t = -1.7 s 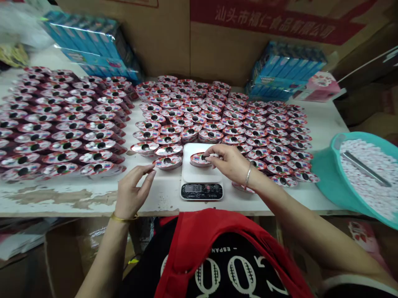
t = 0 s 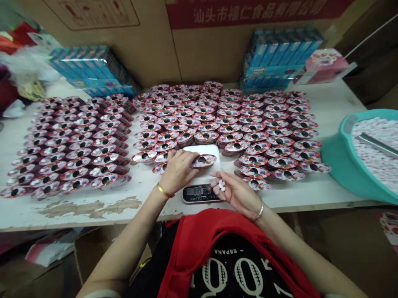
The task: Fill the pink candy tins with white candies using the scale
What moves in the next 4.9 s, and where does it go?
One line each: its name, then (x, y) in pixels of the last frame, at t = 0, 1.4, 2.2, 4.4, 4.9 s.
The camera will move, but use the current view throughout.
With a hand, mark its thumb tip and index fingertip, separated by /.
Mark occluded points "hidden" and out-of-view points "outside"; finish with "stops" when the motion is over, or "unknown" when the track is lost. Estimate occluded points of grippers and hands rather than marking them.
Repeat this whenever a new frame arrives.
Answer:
pink oval candy tin: (202, 161) (200, 160) (200, 160) (128, 106) (113, 107)
handful of white candies: (221, 185) (227, 201) (246, 212) hidden hidden
left hand: (200, 168)/(200, 156) (200, 172)/(201, 159) (225, 179)/(233, 166) (129, 106)/(125, 100) (115, 114)/(118, 110)
right hand: (219, 170)/(212, 174) (220, 189)/(214, 192) (241, 196)/(235, 202) unknown

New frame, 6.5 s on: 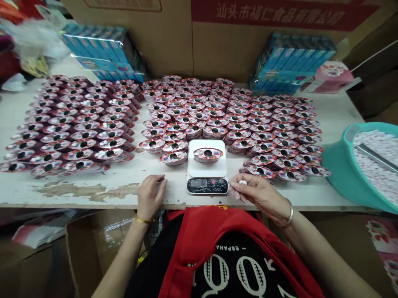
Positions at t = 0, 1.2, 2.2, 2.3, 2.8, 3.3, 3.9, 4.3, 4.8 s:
pink oval candy tin: (208, 155) (208, 155) (208, 155) (208, 155) (208, 155) (208, 155) (208, 155) (209, 154) (185, 160)
handful of white candies: (243, 183) (207, 150) hidden hidden hidden hidden hidden hidden hidden
left hand: (165, 181)/(166, 177) (167, 184)/(167, 180) (167, 183)/(167, 180) (167, 183)/(167, 180) (167, 184)/(166, 180) (184, 164)/(188, 153) (200, 153)/(204, 151) (210, 151)/(210, 150) (188, 163)/(192, 148)
right hand: (232, 184)/(230, 185) (209, 150)/(204, 151) (207, 149)/(209, 154) (206, 150)/(207, 153) (208, 148)/(198, 142) (238, 191)/(234, 196) (236, 190)/(230, 195) stops

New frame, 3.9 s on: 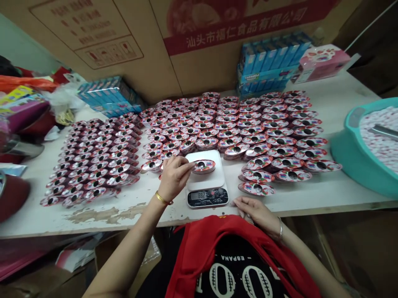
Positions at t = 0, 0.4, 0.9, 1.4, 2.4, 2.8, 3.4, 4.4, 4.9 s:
pink oval candy tin: (203, 166) (204, 166) (178, 177) (152, 174) stops
pink oval candy tin: (118, 180) (118, 180) (118, 180) (118, 180) (201, 167) stops
left hand: (192, 168)/(196, 165) (201, 165)/(202, 163) (177, 181)/(179, 166) (143, 182)/(140, 172) (202, 170)/(200, 165) (192, 173)/(192, 161) (175, 195)/(176, 188) (205, 180)/(204, 164) unknown

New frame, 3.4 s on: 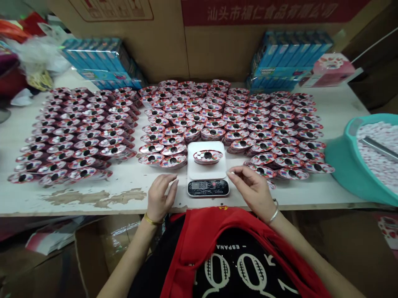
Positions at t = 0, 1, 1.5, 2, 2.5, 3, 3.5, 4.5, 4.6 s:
left hand: (177, 183)/(178, 176) (211, 169)/(212, 153) unknown
right hand: (229, 173)/(227, 174) (267, 149)/(270, 143) (346, 149)/(348, 152) unknown

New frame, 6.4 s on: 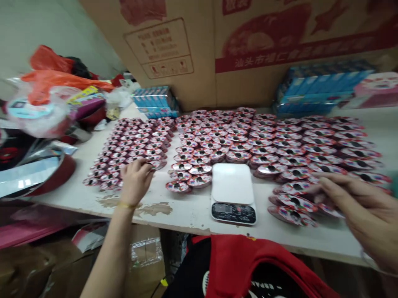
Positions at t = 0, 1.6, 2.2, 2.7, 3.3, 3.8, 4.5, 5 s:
pink oval candy tin: (151, 166) (234, 178) stops
handful of white candies: hidden hidden hidden outside (236, 174) (251, 165) (238, 173) (248, 169)
left hand: (155, 171)/(155, 169) (226, 183)/(224, 175) (201, 180)/(204, 175) (199, 187)/(201, 183) (199, 197)/(202, 193) (197, 192)/(199, 189) stops

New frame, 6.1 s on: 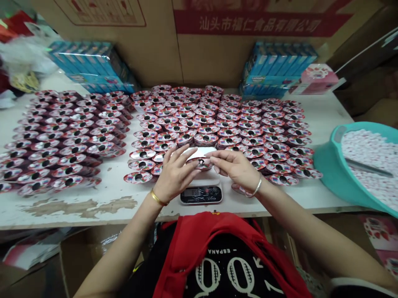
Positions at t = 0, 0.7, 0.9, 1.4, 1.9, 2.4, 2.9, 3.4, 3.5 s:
pink oval candy tin: (200, 164) (200, 163) (201, 163) (148, 132) (121, 108) (120, 107) hidden hidden hidden
pink oval candy tin: (101, 148) (101, 148) (101, 148) (101, 148) (101, 150) (101, 151) (101, 152) (169, 159) (193, 163)
handful of white candies: (238, 152) (253, 156) (250, 162) (244, 163) (241, 169) (237, 169) (232, 172) (220, 174) (227, 173)
left hand: (198, 170)/(201, 162) (185, 167)/(188, 157) (203, 175)/(209, 163) (149, 139)/(149, 119) (125, 113)/(125, 107) (119, 112)/(124, 104) (109, 153)/(101, 150) (165, 163)/(164, 152) (191, 168)/(194, 154)
right hand: (210, 159)/(204, 156) (250, 150)/(247, 141) (250, 158)/(246, 149) (243, 158)/(236, 149) (240, 164)/(238, 153) (235, 164)/(233, 156) (231, 168)/(229, 159) (215, 170)/(216, 168) (219, 170)/(220, 169)

